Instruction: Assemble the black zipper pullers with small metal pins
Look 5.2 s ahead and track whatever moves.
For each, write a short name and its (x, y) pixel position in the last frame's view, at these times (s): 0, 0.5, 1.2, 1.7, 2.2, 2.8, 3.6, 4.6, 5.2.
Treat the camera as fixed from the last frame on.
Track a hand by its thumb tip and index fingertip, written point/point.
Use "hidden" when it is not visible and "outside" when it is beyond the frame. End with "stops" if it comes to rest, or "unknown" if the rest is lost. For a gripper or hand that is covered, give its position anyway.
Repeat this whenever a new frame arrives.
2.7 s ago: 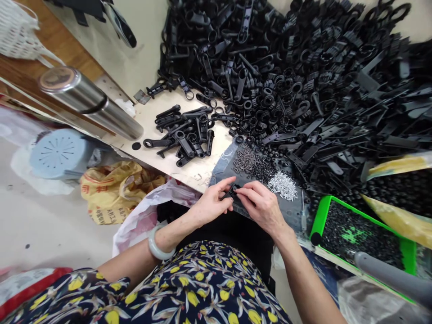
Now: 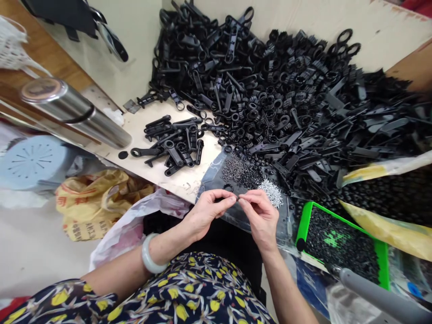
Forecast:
black plastic ring-ended puller: (226, 191) (225, 196) (225, 203) (226, 203) (228, 206) (226, 207) (224, 207) (221, 204) (226, 201)
left hand: (240, 199)/(238, 200) (239, 204)/(237, 207) (239, 205)/(237, 208) (242, 205)/(239, 210) (230, 218)/(229, 196) (228, 221)/(229, 199) (228, 222)/(229, 197) (226, 217)/(225, 195) (231, 210)/(230, 188)
right hand: (241, 200)/(239, 198) (240, 207)/(237, 204) (239, 212)/(236, 204) (240, 211)/(238, 206) (239, 214)/(236, 210) (232, 216)/(228, 212) (231, 210)/(232, 219) (260, 201)/(255, 193) (286, 189)/(283, 187)

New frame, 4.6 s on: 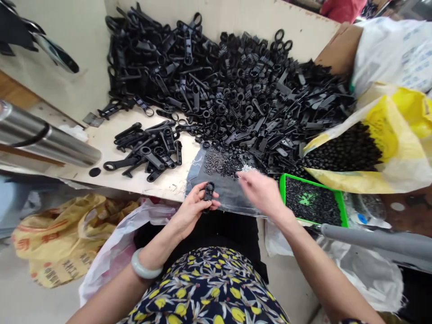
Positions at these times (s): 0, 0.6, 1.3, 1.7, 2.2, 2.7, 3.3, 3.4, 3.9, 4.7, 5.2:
black plastic ring-ended puller: (209, 193) (211, 188) (212, 183) (212, 184) (217, 186) (217, 186) (215, 186) (214, 186) (212, 187) (212, 186) (210, 190)
flat black plastic lever: hidden hidden (221, 185) (231, 185) (221, 195) (221, 196) (218, 196) (217, 196) stops
left hand: (214, 202)/(211, 185) (218, 195)/(213, 178) (224, 186)/(212, 176) (223, 187)/(217, 177) (224, 188)/(221, 180) (224, 186)/(223, 182) (220, 186)/(220, 184) (219, 186)/(219, 184) (218, 188)/(217, 186) (216, 186)/(217, 185) (217, 194)/(217, 191)
right hand: (242, 182)/(237, 177) (260, 166)/(259, 165) (225, 195)/(227, 186) (233, 197)/(232, 185) (225, 206)/(223, 194) (225, 206)/(224, 194) (221, 206)/(228, 194) (219, 204)/(229, 191) (216, 203)/(221, 187) (216, 204)/(219, 209) (210, 202)/(217, 212)

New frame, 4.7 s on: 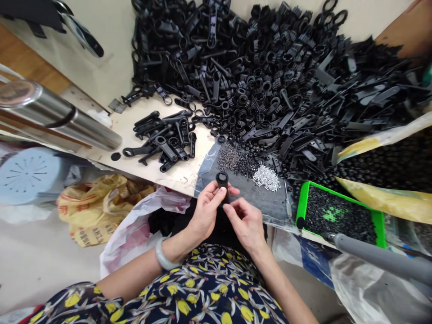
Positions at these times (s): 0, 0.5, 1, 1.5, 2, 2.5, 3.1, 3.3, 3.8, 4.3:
black plastic ring-ended puller: (223, 187) (221, 193) (225, 189) (233, 190) (234, 189) (229, 189) (219, 188) stops
flat black plastic lever: (225, 196) (224, 199) (227, 197) (236, 192) (235, 192) hidden hidden hidden hidden hidden
left hand: (228, 187)/(230, 186) (228, 197)/(229, 193) (225, 189)/(229, 184) (249, 159)/(248, 158) (256, 151)/(258, 154) (240, 191)/(243, 188) (241, 196)/(246, 194) stops
right hand: (226, 205)/(228, 210) (220, 204)/(226, 215) (234, 201)/(227, 196) (233, 198)/(236, 189) (239, 198)/(240, 188) (264, 189)/(261, 190) (263, 188)/(260, 190) (263, 190)/(260, 193) (249, 195)/(248, 199) (247, 199)/(246, 196)

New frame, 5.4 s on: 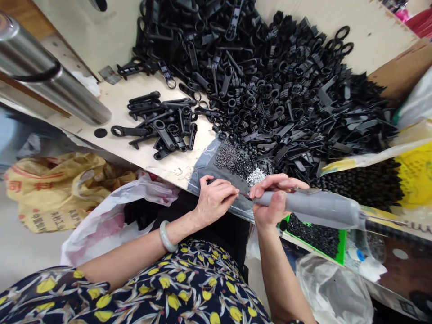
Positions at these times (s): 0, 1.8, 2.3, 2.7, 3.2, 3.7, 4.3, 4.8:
black plastic ring-ended puller: (215, 184) (212, 187) (147, 155) (193, 125) hidden hidden hidden hidden
gray electric screwdriver: (312, 207) hidden hidden (359, 258) stops
black plastic ring-ended puller: hidden hidden hidden hidden hidden (202, 164) (203, 169) (206, 191)
left hand: (237, 194)/(238, 195) (233, 199)/(232, 198) (164, 175)/(171, 163) (196, 135)/(211, 119) (191, 143)/(206, 135) (197, 166)/(208, 149) (200, 172)/(209, 156) (209, 197)/(216, 169)

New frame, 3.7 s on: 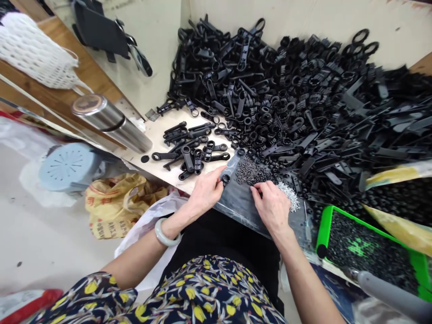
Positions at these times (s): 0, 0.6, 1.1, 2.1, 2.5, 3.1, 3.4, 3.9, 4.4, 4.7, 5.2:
black plastic ring-ended puller: (223, 181) (224, 185) (228, 208) (225, 183) (237, 181) (229, 184) (228, 185) (223, 189) (232, 198) (235, 201) (236, 202)
left hand: (219, 183)/(227, 166) (221, 188)/(229, 173) (231, 214)/(237, 185) (229, 188)/(228, 181) (236, 184)/(236, 184) (234, 187)/(230, 190) (235, 189)/(231, 191) (237, 191)/(232, 193) (247, 201)/(239, 203) (250, 205)/(242, 208) (251, 208)/(241, 209)
right hand: (253, 187)/(255, 189) (246, 193)/(243, 185) (239, 208)/(231, 207) (255, 189)/(255, 191) (248, 194)/(248, 196) (243, 187)/(240, 188) (246, 188)/(245, 191) (256, 198)/(253, 195) (254, 204)/(249, 201) (253, 206)/(247, 204) (253, 210)/(246, 207)

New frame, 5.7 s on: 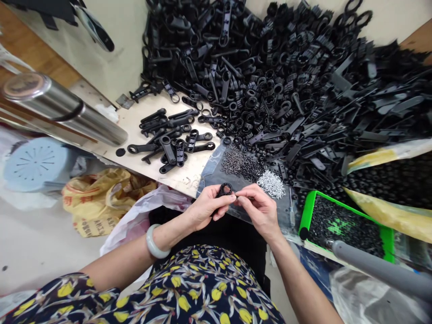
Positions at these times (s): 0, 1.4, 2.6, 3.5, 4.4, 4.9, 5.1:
black plastic ring-ended puller: (223, 193) (223, 195) (223, 194) (226, 197) (230, 208) stops
left hand: (239, 196)/(231, 199) (240, 200)/(232, 203) (239, 197)/(233, 201) (243, 197)/(233, 201) (238, 217)/(239, 208) stops
right hand: (240, 198)/(236, 197) (242, 202)/(236, 200) (240, 203)/(237, 199) (242, 203)/(238, 197) (238, 214)/(234, 212) stops

